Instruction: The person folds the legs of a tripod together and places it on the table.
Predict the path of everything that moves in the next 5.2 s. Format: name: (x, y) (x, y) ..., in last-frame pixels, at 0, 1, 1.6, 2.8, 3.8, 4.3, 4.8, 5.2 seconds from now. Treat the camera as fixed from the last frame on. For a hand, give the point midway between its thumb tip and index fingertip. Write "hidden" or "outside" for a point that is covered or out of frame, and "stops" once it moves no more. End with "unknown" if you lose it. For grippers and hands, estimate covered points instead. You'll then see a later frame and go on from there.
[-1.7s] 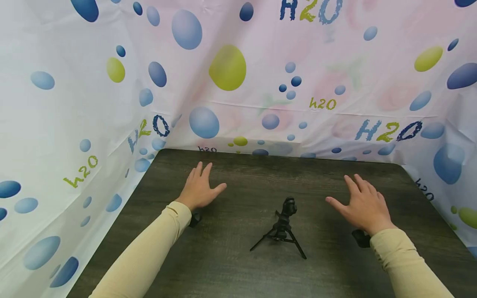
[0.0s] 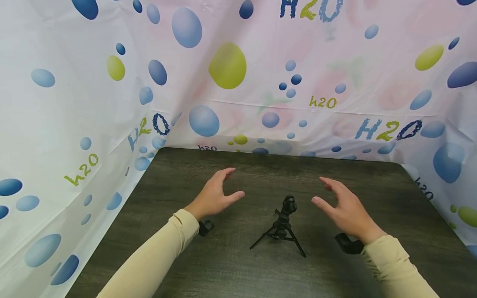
left hand: (238, 182) (259, 210) (263, 222) (263, 240) (267, 241) (267, 242) (265, 241) (263, 241)
right hand: (317, 189) (300, 195) (291, 199) (291, 205) stops

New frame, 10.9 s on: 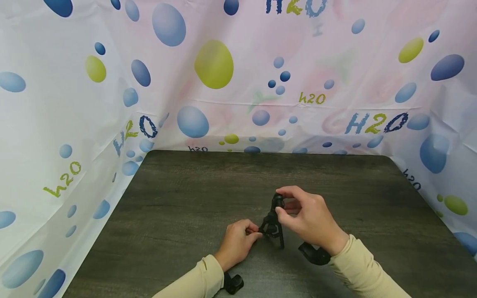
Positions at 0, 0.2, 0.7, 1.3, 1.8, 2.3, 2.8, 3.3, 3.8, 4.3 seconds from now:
right hand: (277, 202) (278, 202) (277, 202) (276, 202) (282, 207) (282, 227) (280, 237) (279, 238) stops

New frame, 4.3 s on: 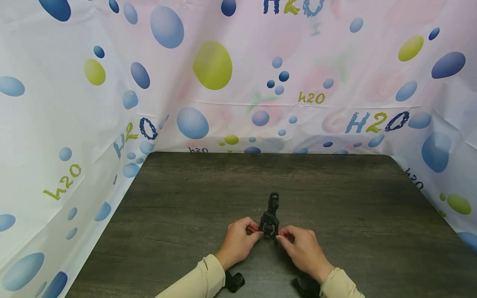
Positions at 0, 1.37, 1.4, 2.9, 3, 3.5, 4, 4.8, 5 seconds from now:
left hand: (261, 233) (261, 224) (261, 223) (267, 237) (266, 236) (262, 230) stops

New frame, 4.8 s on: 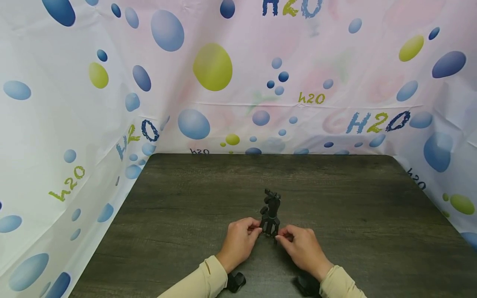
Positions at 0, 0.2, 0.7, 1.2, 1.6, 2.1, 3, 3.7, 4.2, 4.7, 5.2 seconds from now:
left hand: (262, 228) (262, 227) (262, 223) (262, 221) (262, 219) (267, 198) (278, 197) (268, 191) (256, 196) (249, 206) (242, 214)
right hand: (276, 238) (275, 239) (271, 241) (268, 242) (270, 242) (283, 232) (275, 227) (278, 222) (289, 217) (294, 218) (293, 221)

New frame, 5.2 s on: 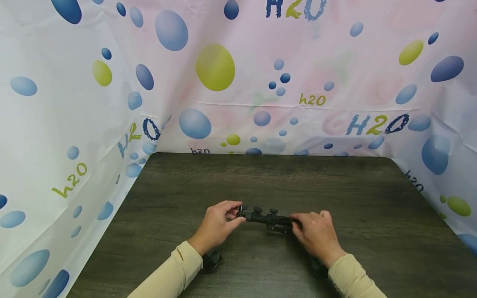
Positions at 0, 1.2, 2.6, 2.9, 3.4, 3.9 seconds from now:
left hand: (243, 213) (237, 219) (236, 224) stops
right hand: (293, 221) (286, 225) (285, 225) (285, 225) (295, 226) (296, 227)

